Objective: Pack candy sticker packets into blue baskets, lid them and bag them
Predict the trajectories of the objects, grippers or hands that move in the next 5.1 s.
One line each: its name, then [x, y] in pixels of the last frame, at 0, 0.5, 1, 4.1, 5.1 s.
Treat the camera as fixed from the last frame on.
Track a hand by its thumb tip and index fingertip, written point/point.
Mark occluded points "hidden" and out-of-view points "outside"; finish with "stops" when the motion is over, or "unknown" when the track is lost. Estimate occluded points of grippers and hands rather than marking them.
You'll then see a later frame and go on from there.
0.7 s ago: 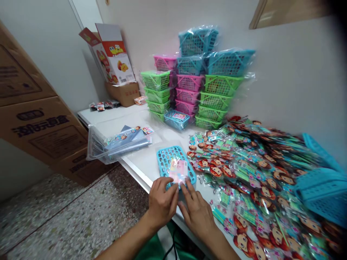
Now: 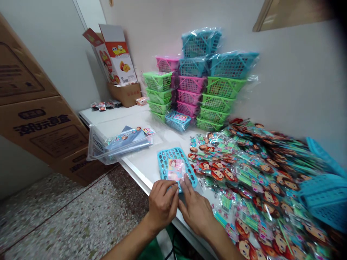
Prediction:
bagged blue basket: [176, 168] [176, 170] [176, 174] [182, 110] [182, 110]
cartoon label card: [177, 170] [177, 168] [176, 168] [184, 105] [184, 105]
stack of nested blue baskets: [327, 201] [327, 201] [327, 201] [327, 201] [237, 176]
left hand: [176, 194]/[181, 187] [178, 199]/[183, 193] [161, 176]/[156, 172] [182, 115]/[179, 112] [225, 163]/[217, 156]
right hand: [180, 198]/[180, 180] [187, 208]/[182, 192] [194, 185]/[198, 175] outside [256, 220]/[246, 225]

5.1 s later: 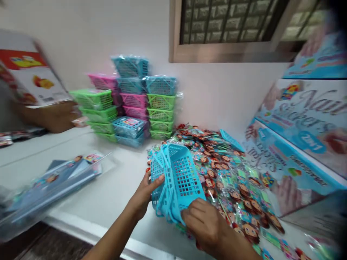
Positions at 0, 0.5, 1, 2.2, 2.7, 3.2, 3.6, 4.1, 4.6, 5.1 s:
empty blue basket: [163, 189] [154, 203] [115, 201] [124, 189] stops
stack of nested blue baskets: [180, 181] [173, 194] [246, 146] [253, 155] stops
bunch of candy sticker packets: hidden hidden hidden hidden hidden [173, 185] [172, 196] [169, 204] [170, 210] [173, 222]
left hand: [163, 175]/[161, 168] [149, 183]/[139, 175] [99, 202]/[99, 198] [156, 227]/[159, 216] [171, 220]/[171, 207] [166, 201]/[164, 192] [170, 193]/[172, 188] [169, 204]/[168, 197] [163, 194]/[169, 193] [170, 201]/[174, 198]
right hand: [189, 220]/[185, 229] [183, 240]/[176, 239] [237, 166]/[235, 163] [192, 148]/[189, 145] [193, 163]/[193, 154] [185, 178]/[180, 174] [176, 193]/[177, 199] [185, 197]/[182, 193] [177, 212]/[175, 203] [175, 214]/[176, 215]

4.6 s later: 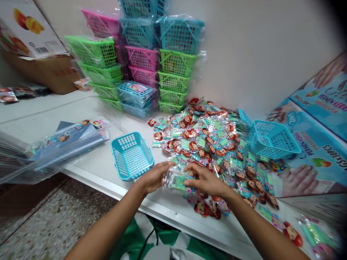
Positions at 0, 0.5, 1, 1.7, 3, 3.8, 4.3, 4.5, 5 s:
bunch of candy sticker packets: [178, 180] [180, 190] [159, 207] [180, 212] [168, 211] [166, 210] [168, 213] [168, 213] [172, 212]
left hand: [173, 166]/[178, 165] [178, 172]/[182, 170] [159, 188]/[162, 187] [175, 190]/[179, 183] [167, 190]/[170, 188] [161, 189]/[165, 183] [167, 192]/[170, 188] [166, 190]/[169, 190] [170, 192]/[173, 188]
right hand: [185, 183]/[183, 175] [182, 184]/[182, 184] [200, 199]/[200, 194] [188, 204]/[182, 211] [181, 173]/[177, 167] [178, 158]/[173, 155] [179, 185]/[181, 184] [190, 177]/[194, 168] [207, 174]/[205, 171]

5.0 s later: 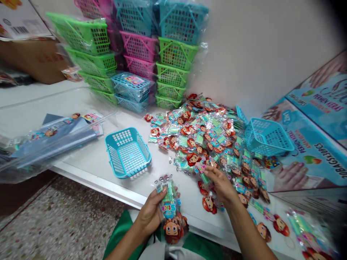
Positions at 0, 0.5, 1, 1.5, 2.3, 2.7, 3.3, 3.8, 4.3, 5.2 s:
bunch of candy sticker packets: [170, 209] [175, 217] [169, 213] [174, 203] [167, 199] [171, 202] [171, 207] [171, 207] [172, 200] [165, 209]
left hand: [168, 190]/[171, 186] [178, 197]/[181, 186] [170, 193]/[174, 189] [167, 182]/[173, 176] [164, 183]/[168, 180] [166, 182]/[171, 179] [169, 186]/[172, 182] [171, 186]/[174, 182] [167, 175]/[179, 178] [166, 189]/[170, 187]
right hand: [205, 171]/[203, 168] [185, 182]/[183, 180] [196, 157]/[196, 157] [201, 163]/[198, 169] [177, 131]/[175, 127] [193, 142]/[196, 144] [195, 142]/[193, 140] [178, 204]/[168, 197] [178, 213]/[167, 204] [175, 169]/[172, 168]

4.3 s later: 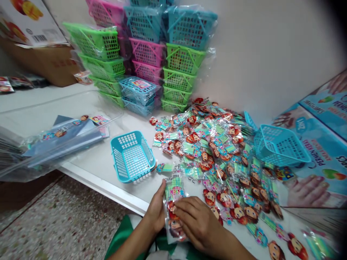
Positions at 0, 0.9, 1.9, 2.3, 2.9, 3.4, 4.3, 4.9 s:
bunch of candy sticker packets: [176, 209] [169, 219] [170, 212] [174, 211] [172, 214] [178, 216] [175, 217] [172, 219]
left hand: [172, 182]/[184, 186] [170, 198]/[175, 195] [167, 191]/[172, 187] [169, 188]/[175, 181] [171, 193]/[175, 193] [177, 192]/[180, 191] unknown
right hand: [182, 225]/[171, 214] [180, 175]/[177, 175] [205, 139]/[199, 146] [181, 181]/[177, 181] [213, 149]/[209, 153] [208, 178]/[204, 179] [192, 216]/[188, 200] [193, 164]/[190, 159]

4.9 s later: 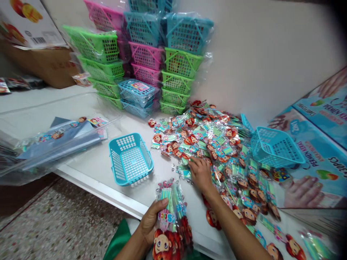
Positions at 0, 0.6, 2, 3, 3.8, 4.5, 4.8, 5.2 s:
bunch of candy sticker packets: [171, 222] [171, 225] [169, 223] [173, 229] [168, 224] stops
left hand: [169, 200]/[178, 196] [168, 206]/[177, 193] [166, 212]/[178, 201] [165, 219]/[180, 202] [162, 209]/[177, 203] [161, 210]/[173, 200] [162, 209]/[175, 201] [159, 208]/[173, 202]
right hand: [192, 166]/[189, 161] [189, 183]/[189, 191] [192, 167]/[188, 167] [194, 191]/[191, 197] [206, 200]/[195, 196] [193, 173]/[191, 172] [190, 180]/[186, 177] [195, 171]/[191, 175]

